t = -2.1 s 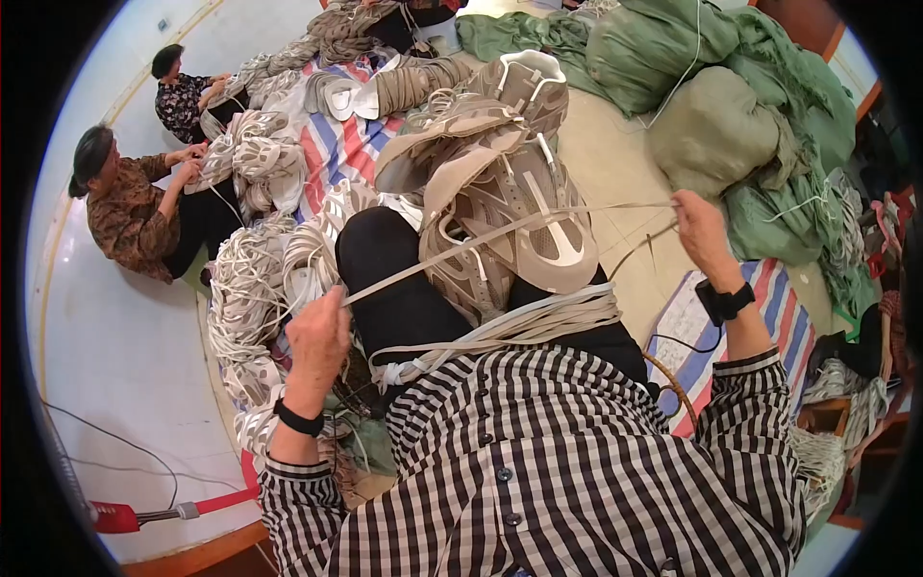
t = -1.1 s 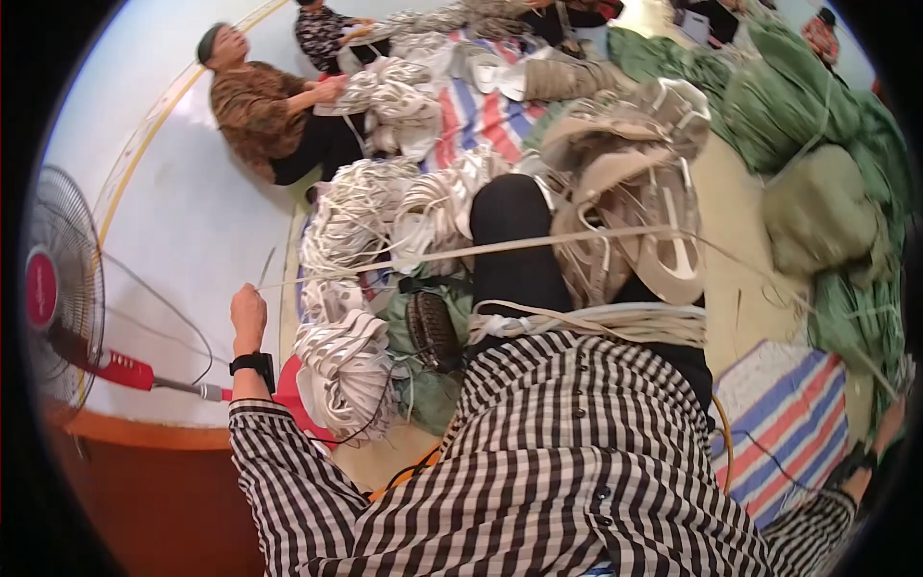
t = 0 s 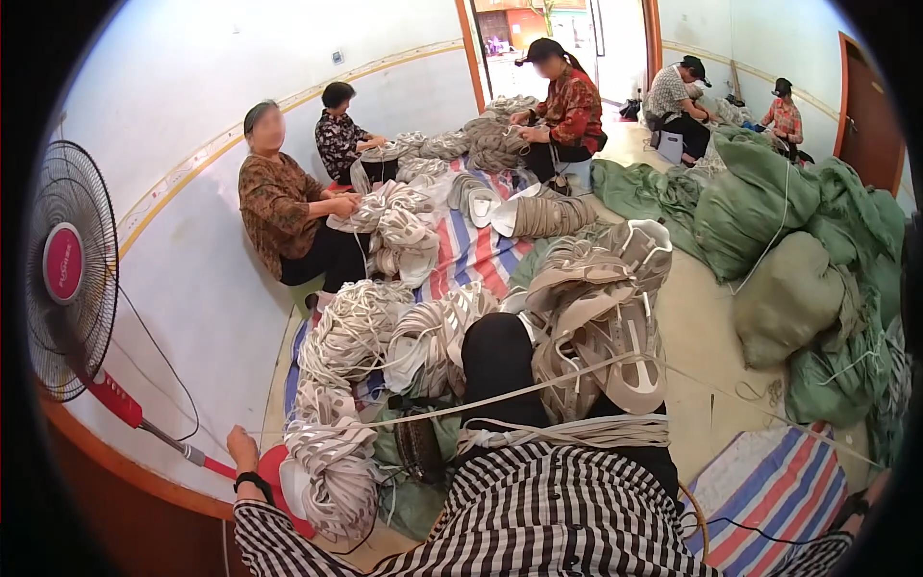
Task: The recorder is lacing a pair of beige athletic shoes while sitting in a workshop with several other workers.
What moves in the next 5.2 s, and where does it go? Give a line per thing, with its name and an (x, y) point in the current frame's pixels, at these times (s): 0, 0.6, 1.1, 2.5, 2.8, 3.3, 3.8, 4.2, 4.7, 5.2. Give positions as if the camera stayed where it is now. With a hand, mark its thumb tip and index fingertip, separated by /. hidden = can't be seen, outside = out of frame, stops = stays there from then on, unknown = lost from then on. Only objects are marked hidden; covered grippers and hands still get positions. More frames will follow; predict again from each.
beige shoe upper: (629, 351) (629, 351) (629, 351) (621, 361) (627, 361) (628, 361) (630, 362) (630, 359) (640, 376) (638, 377)
left hand: (243, 435)/(244, 431) (251, 432)/(253, 431) (318, 378)/(322, 374) (605, 352)/(606, 347) (603, 359)/(607, 352) (607, 355)/(609, 352) (609, 358)/(613, 354) (613, 356)/(622, 349) (627, 349)/(620, 344) (622, 368)/(622, 365)

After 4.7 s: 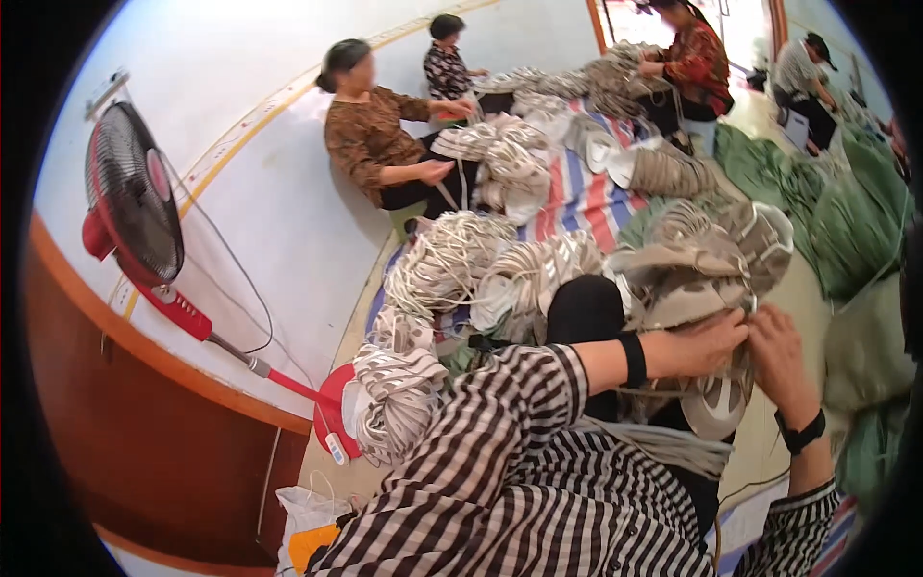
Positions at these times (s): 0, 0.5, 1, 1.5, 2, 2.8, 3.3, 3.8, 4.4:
beige shoe upper: (721, 381) (718, 381) (704, 378) (698, 368) (714, 377) (740, 404) (726, 381) (695, 366) (702, 365)
flat beige shoelace: (721, 375) (715, 374) (707, 372) (711, 370) (719, 368) (742, 378) (733, 361) (715, 363) (725, 364)
left hand: (717, 348)/(710, 340) (706, 369)/(707, 365) (687, 374)/(691, 361) (692, 371)/(690, 361) (708, 361)/(703, 359) (722, 373)/(723, 367) (718, 363)/(718, 353) (706, 352)/(696, 350) (732, 323)/(723, 324)
right hand: (762, 338)/(756, 326) (745, 373)/(748, 366) (733, 364)/(736, 365) (733, 376)/(733, 364) (728, 369)/(731, 358) (740, 371)/(736, 361) (739, 318)/(739, 320) (729, 321)/(727, 326) (748, 327)/(748, 322)

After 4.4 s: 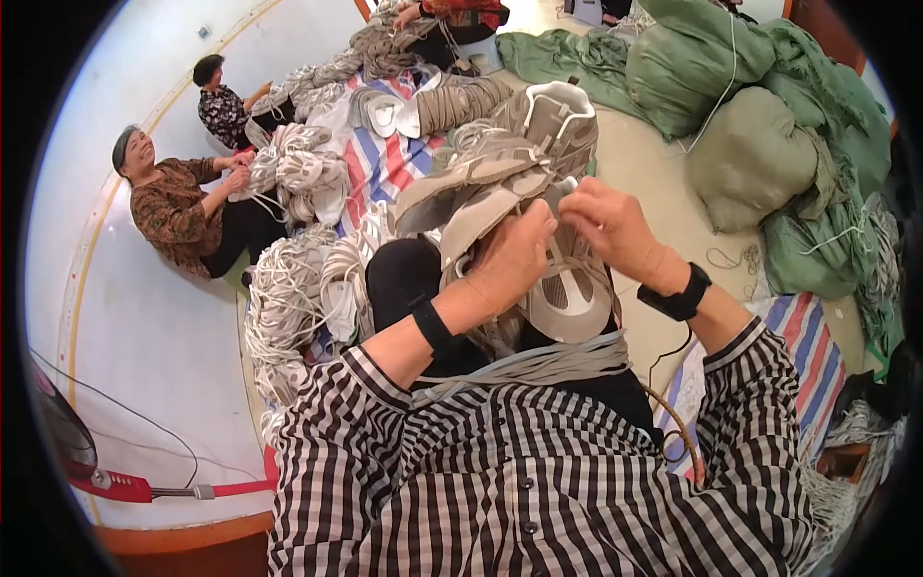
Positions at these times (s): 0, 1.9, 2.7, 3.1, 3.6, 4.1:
flat beige shoelace: (565, 263) (555, 223) (537, 231) (557, 259) (568, 194) (560, 199)
right hand: (571, 215)/(570, 210) (556, 221)/(549, 223) (556, 225)/(558, 250) (539, 221)/(559, 244) (560, 34)/(574, 48) (575, 21)/(579, 50)

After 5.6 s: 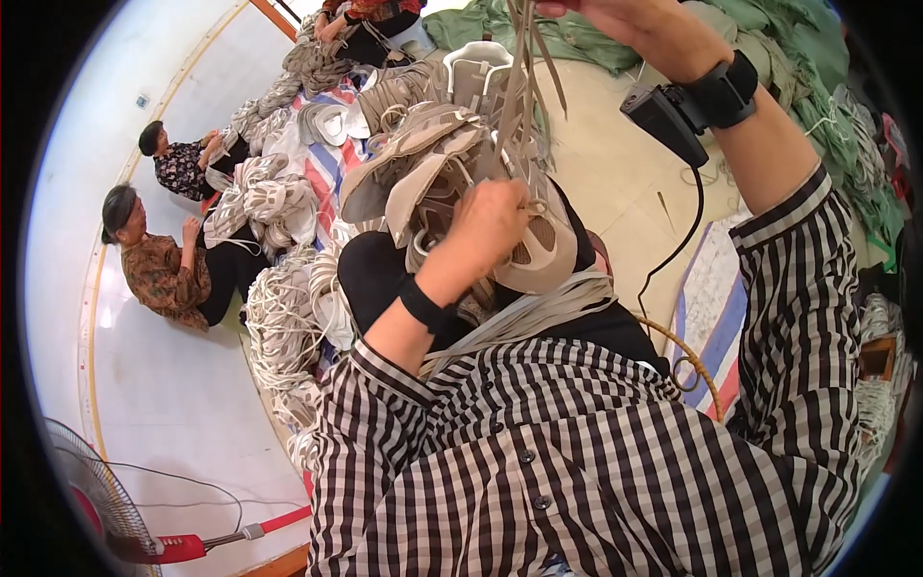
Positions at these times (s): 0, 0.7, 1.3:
beige shoe upper: (531, 219) (530, 225) (505, 208)
flat beige shoelace: (513, 123) (514, 134) (521, 141)
left hand: (522, 206)/(520, 203) (538, 182)/(538, 182) (559, 277)/(571, 251)
right hand: outside (488, 20)/(488, 46) outside

